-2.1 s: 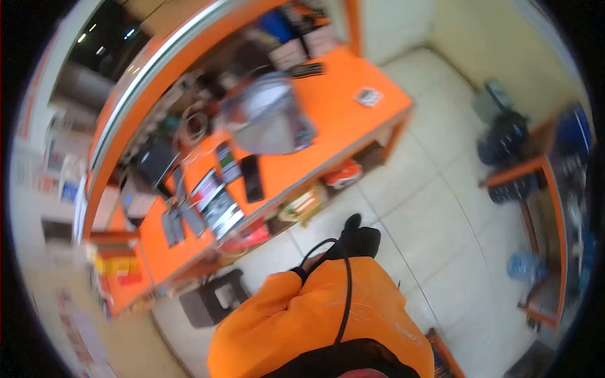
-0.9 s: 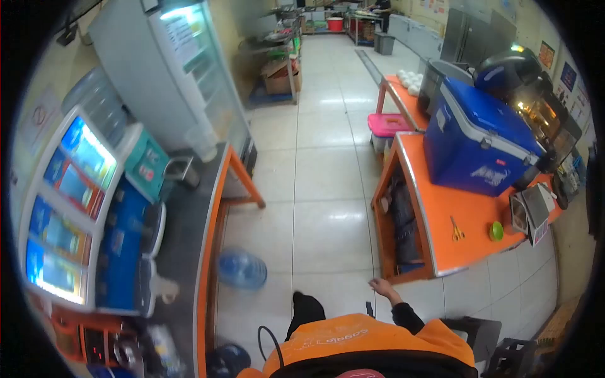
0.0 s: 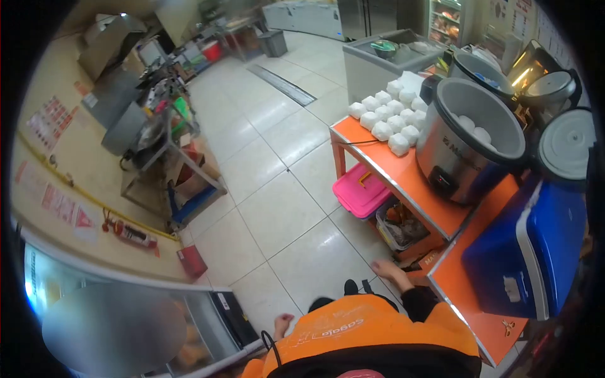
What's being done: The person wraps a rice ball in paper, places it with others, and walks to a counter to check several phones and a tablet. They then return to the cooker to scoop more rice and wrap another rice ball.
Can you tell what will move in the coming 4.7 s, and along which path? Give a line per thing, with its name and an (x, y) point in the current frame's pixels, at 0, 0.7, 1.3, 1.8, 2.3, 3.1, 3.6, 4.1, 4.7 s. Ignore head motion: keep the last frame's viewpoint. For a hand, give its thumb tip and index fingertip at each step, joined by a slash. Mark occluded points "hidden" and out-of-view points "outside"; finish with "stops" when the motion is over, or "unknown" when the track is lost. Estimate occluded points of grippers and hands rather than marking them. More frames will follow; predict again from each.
blue plastic rice scoop: hidden (479, 75) (479, 75) (482, 86) (480, 96) (473, 101) (491, 112) (463, 98) (469, 96)
left hand: (292, 315)/(291, 315) (242, 159)/(243, 162) (338, 86)/(340, 87) (441, 47)/(445, 43) (450, 54)/(450, 55) (450, 55)/(449, 54) (448, 55)/(447, 55) (449, 56)/(448, 55) (424, 74)/(429, 73)
right hand: (372, 268)/(373, 266) (334, 106)/(333, 106) (387, 47)/(384, 47) (487, 75)/(487, 75) (483, 76)/(488, 80) (475, 78)/(473, 77) (490, 79)/(491, 88) (470, 66)/(465, 69) (464, 57)/(459, 52)

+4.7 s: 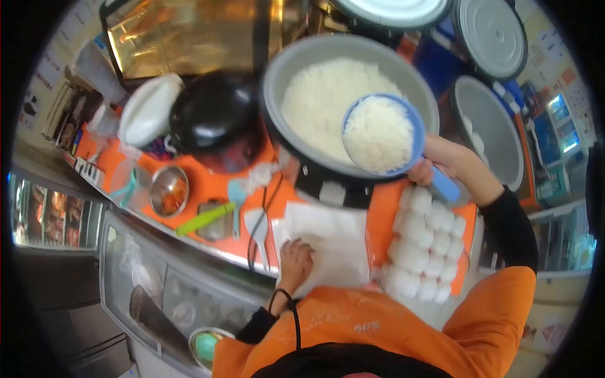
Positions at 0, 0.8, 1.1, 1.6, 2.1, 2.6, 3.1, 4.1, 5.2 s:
blue plastic rice scoop: (397, 146) (340, 241) (389, 114) (354, 100) stops
rice ball with white paper wrapper: (326, 248) (326, 248) (326, 248) (323, 255) (319, 250) (319, 249) (321, 248) (321, 250) (432, 247)
left hand: (314, 258)/(315, 249) (314, 283)/(304, 261) (307, 281)/(308, 275) (303, 282)/(306, 270) (290, 252)/(284, 250) (290, 257)/(278, 249) (291, 233)/(288, 221) (304, 249)/(306, 234) (414, 267)/(413, 234)
right hand: (395, 147)/(409, 161) (351, 260)/(358, 240) (441, 194)/(463, 171) (351, 278)/(352, 272) (346, 252)/(349, 244) (337, 250)/(342, 232) (341, 225)/(336, 216) (341, 248)/(337, 234) (436, 252)/(440, 238)

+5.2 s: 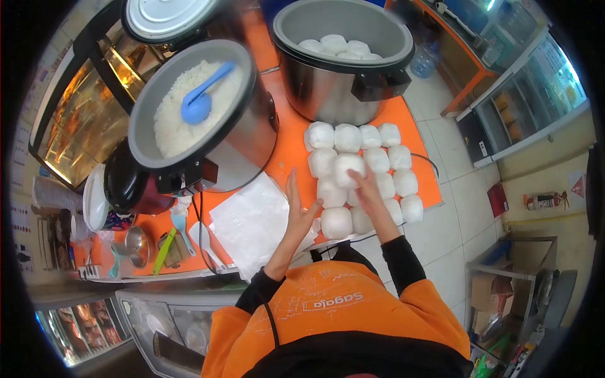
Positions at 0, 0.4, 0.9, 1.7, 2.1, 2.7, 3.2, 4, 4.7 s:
blue plastic rice scoop: (201, 98) (201, 98) (200, 106) (221, 138) (196, 107) (222, 141) (226, 119) (269, 177) (186, 121)
left hand: (320, 201)/(294, 170) (255, 203)/(228, 182) (163, 183)/(160, 176) (170, 185)/(173, 179) (172, 184)/(172, 180) (172, 183)/(170, 178) (225, 241)/(219, 235) (264, 266)/(249, 250) (255, 260)/(253, 257)
right hand: (345, 172)/(350, 157) (351, 161)/(365, 147) (190, 97)/(184, 91) (185, 126)/(209, 116) (178, 106)/(188, 98) (185, 128)/(212, 123) (191, 129)/(195, 131) (235, 197)/(234, 174) (286, 251)/(283, 244)

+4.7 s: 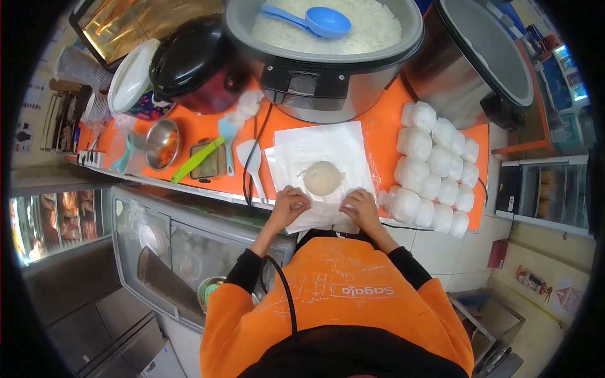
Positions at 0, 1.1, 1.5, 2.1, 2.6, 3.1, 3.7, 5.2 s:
rice ball with white paper wrapper: (323, 179) (320, 176) (319, 176) (320, 177) (322, 177) (322, 178) (320, 178) (437, 188)
left hand: (307, 208)/(307, 204) (299, 200)/(294, 195) (284, 178)/(278, 171) (297, 164)/(305, 143) (301, 183)/(309, 174) (299, 195)/(301, 185) (304, 185)/(305, 167) (408, 189)/(418, 164)
right hand: (343, 211)/(344, 203) (338, 178)/(341, 161) (335, 164)/(337, 144) (340, 164)/(334, 160) (342, 185)/(340, 183) (347, 190)/(346, 181) (336, 184)/(334, 164) (436, 189)/(453, 182)

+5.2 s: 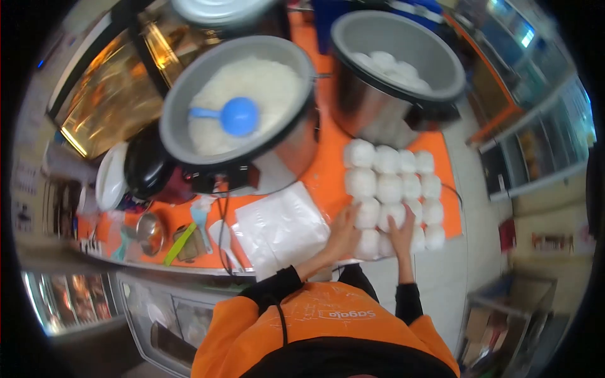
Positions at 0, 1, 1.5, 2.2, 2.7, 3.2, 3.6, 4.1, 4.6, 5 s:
blue plastic rice scoop: (231, 115) (234, 104) (253, 76) (284, 111) (264, 133) (277, 147) (283, 89) (306, 226) (299, 217) (215, 101)
left hand: (357, 230)/(358, 204) (209, 185)/(210, 172) (209, 184)/(212, 173) (214, 188)/(217, 178) (214, 191)/(218, 180) (212, 187)/(217, 177) (216, 189)/(212, 179) (282, 269)/(260, 254) (284, 273)/(266, 256) (280, 272)/(276, 269)
right hand: (391, 218)/(407, 204) (209, 89)/(203, 80) (226, 69)/(236, 65) (238, 102)/(261, 98) (228, 110)/(252, 112) (225, 122)/(260, 125) (238, 97)/(244, 99) (288, 228)/(285, 236) (293, 239)/(294, 221) (246, 215)/(251, 192)

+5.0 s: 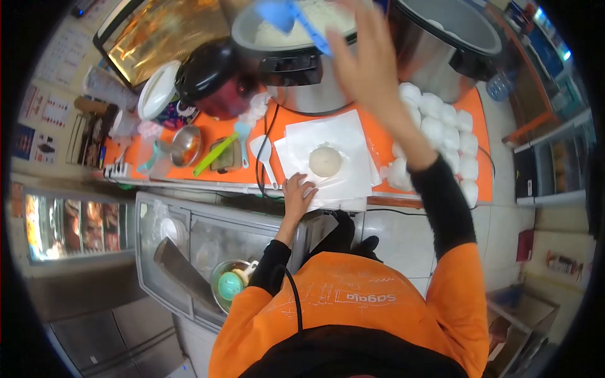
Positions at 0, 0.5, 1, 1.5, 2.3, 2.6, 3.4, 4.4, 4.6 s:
blue plastic rice scoop: (288, 17) (316, 30) stops
rice ball with white paper wrapper: (325, 162) (326, 164) (325, 159) (324, 158) (324, 158) (325, 158) (323, 159) (333, 152) (377, 159)
left hand: (316, 190)/(312, 187) (312, 181)/(310, 180) (296, 171)/(295, 170) (291, 171)/(280, 171) (291, 146)/(285, 137) (303, 154)/(307, 144) (307, 162)/(303, 143) (337, 152)/(333, 145) (373, 169)/(369, 150)
right hand: (332, 43)/(343, 21) (346, 183)/(350, 180) (356, 162)/(356, 159) (343, 158)/(343, 144) (336, 123)/(329, 116) (347, 145)/(342, 141) (341, 152)/(335, 139) (340, 159)/(347, 138) (382, 158)/(389, 143)

